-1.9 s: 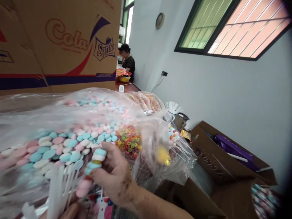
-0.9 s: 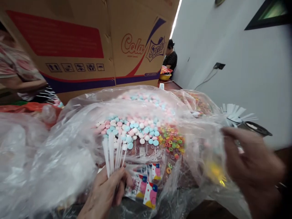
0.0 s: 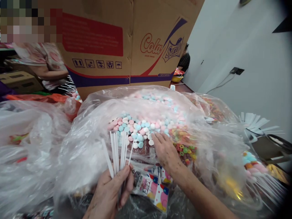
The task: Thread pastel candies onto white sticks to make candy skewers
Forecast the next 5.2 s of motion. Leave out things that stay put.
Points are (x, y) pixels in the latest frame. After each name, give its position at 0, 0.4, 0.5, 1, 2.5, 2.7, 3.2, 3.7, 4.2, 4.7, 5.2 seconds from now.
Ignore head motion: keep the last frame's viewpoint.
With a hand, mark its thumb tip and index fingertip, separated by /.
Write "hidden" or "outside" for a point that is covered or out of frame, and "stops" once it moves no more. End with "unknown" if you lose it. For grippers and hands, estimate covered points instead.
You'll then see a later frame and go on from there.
bunch of white sticks: (117, 155) (123, 156) (122, 155) (130, 158) (126, 158) (127, 158) (127, 158) (138, 161) (138, 159) (138, 160) (136, 157)
blue round candy: hidden hidden hidden hidden hidden hidden (149, 150) (154, 144) (154, 144) (153, 146) (145, 156)
left hand: (131, 162)/(131, 188) (133, 165)/(132, 190) (134, 165)/(132, 190) (140, 167)/(136, 192) (134, 169)/(132, 192) (134, 168)/(132, 192) (134, 170)/(130, 192) (135, 171)/(135, 182) (135, 170)/(133, 184) (138, 171)/(135, 186) (139, 171)/(136, 185)
right hand: (158, 144)/(151, 135) (164, 145)/(159, 145) (171, 137)/(167, 133) (173, 136)/(170, 139) (152, 146)/(149, 146) (151, 147)/(148, 148) (151, 151)/(151, 151) (153, 144)/(152, 142) (154, 145)/(152, 141) (155, 149)/(149, 143) (148, 160)/(140, 155)

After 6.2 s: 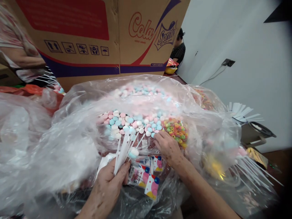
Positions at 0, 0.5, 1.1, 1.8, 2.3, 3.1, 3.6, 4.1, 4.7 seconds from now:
bunch of white sticks: (124, 152) (128, 151) (135, 153) (127, 153) (114, 153) (117, 152) (121, 151) (131, 153) (132, 153)
pastel candy skewer with pink top: (133, 153) (136, 155) (140, 157) (134, 158) (127, 154) (128, 154) (131, 154) (135, 158) (136, 157)
blue round candy: (132, 155) (135, 157) (139, 159) (133, 160) (126, 156) (127, 156) (130, 156) (134, 159) (135, 159)
left hand: (129, 163)/(125, 181) (130, 164)/(125, 181) (134, 163)/(132, 175) (128, 165)/(124, 183) (124, 163)/(121, 181) (126, 161)/(121, 180) (127, 162)/(123, 180) (128, 163)/(125, 176) (130, 163)/(130, 175)
right hand: (158, 140)/(156, 142) (158, 142)/(155, 141) (154, 141)/(155, 137) (146, 146)/(140, 136) (149, 136)/(145, 137) (151, 135)/(147, 133) (149, 142)/(144, 142) (150, 137)/(149, 133) (148, 141)/(144, 134)

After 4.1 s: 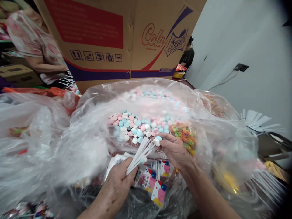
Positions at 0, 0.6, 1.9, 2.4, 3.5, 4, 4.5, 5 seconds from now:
bunch of white sticks: (140, 155) (140, 155) (131, 153) (133, 153) (135, 155) (143, 159) (144, 160) (140, 158)
pastel candy skewer with pink top: (143, 160) (144, 159) (142, 152) (145, 154) (146, 156) (150, 161) (151, 163) (146, 163)
blue round candy: (142, 162) (143, 161) (138, 159) (141, 161) (142, 163) (146, 168) (147, 169) (142, 168)
white and blue candy pair: (157, 141) (154, 142) (145, 147) (148, 148) (150, 150) (155, 155) (156, 157) (149, 159)
yellow gummy ring: hidden hidden hidden hidden hidden (168, 148) (162, 151) (150, 146)
left hand: (137, 165)/(133, 178) (138, 165)/(137, 177) (135, 164)/(131, 182) (139, 165)/(134, 184) (140, 169)/(135, 186) (142, 170)/(137, 186) (142, 170)/(138, 186) (140, 169)/(133, 187)
right hand: (159, 141)/(157, 137) (156, 144)/(152, 137) (180, 144)/(175, 141) (180, 147)/(174, 144) (178, 152)/(174, 154) (171, 148)/(170, 147) (163, 154)/(161, 150) (153, 159)/(149, 154)

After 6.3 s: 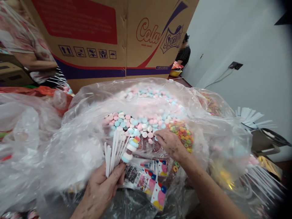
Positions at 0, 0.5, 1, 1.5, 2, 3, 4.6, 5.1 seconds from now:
bunch of white sticks: (115, 152) (117, 153) (116, 154) (116, 154) (117, 155) (126, 157) (134, 153) (132, 153)
pastel candy skewer with pink top: (130, 151) (131, 152) (131, 153) (130, 153) (132, 152) (138, 155) (142, 155) (170, 149)
blue round candy: (125, 159) (126, 161) (126, 162) (126, 162) (127, 161) (132, 165) (138, 164) (164, 160)
white and blue candy pair: (132, 146) (133, 147) (134, 148) (133, 147) (135, 147) (141, 151) (144, 152) (170, 147)
yellow gummy ring: (136, 140) (137, 141) (137, 142) (136, 142) (138, 142) (144, 146) hidden (174, 145)
pink round candy: (151, 141) (151, 141) (151, 141) (148, 145) (154, 142) (154, 142) (152, 147) (207, 144)
left hand: (124, 163)/(121, 182) (125, 165)/(122, 183) (124, 166)/(121, 184) (125, 165)/(121, 184) (125, 165)/(122, 183) (129, 168)/(124, 185) (136, 166)/(131, 184) unknown
right hand: (156, 137)/(153, 139) (152, 137)/(151, 138) (152, 138)/(150, 138) (153, 145)/(149, 146) (156, 141)/(153, 142) (153, 141)/(153, 142) (149, 147)/(144, 142) (167, 153)/(171, 130)

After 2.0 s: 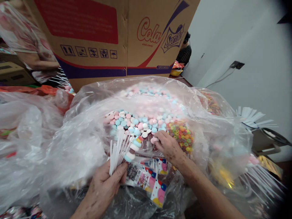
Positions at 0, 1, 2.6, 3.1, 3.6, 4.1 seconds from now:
bunch of white sticks: (118, 153) (127, 155) (135, 151) (133, 151) (130, 150) (127, 149)
pastel candy skewer with pink top: (133, 150) (138, 153) (143, 153) (170, 147) (267, 138) hidden
blue round candy: (128, 159) (132, 162) (138, 161) (164, 158) hidden hidden
white and blue candy pair: (136, 145) (141, 149) (145, 150) (171, 145) hidden hidden
yellow gummy ring: (139, 140) (144, 145) hidden (174, 143) hidden hidden
pink round candy: (154, 140) (154, 140) (152, 144) (207, 141) (280, 138) hidden
left hand: (126, 163)/(123, 180) (130, 165)/(125, 182) (136, 163)/(132, 181) unknown
right hand: (157, 139)/(154, 140) (154, 140)/(153, 141) (150, 145)/(145, 140) (167, 151)/(171, 129) (270, 145)/(265, 132) outside/(291, 136)

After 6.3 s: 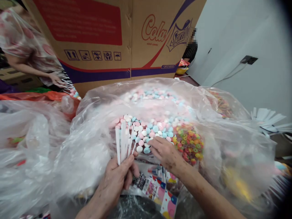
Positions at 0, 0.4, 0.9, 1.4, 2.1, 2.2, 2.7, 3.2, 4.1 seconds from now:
bunch of white sticks: (125, 144) (124, 147) (126, 148) (127, 149) (130, 153) (131, 154) (137, 155) (141, 160) (147, 160)
blue round candy: hidden hidden (158, 152) (159, 153) (157, 154) (158, 152) (164, 149) (165, 147) (165, 145)
left hand: (135, 154)/(138, 156) (136, 157)/(138, 164) (137, 159)/(137, 175) (137, 161)/(137, 175) (139, 166)/(141, 172) (140, 166)/(141, 174) (141, 168)/(139, 184) (142, 172)/(139, 188) (145, 172)/(143, 186)
right hand: (152, 147)/(147, 148) (155, 148)/(152, 150) (162, 150)/(157, 150) (164, 151)/(158, 149) (162, 156)/(157, 158) (163, 154)/(158, 155) (165, 151)/(160, 148) (165, 149)/(161, 146) (166, 146)/(163, 139)

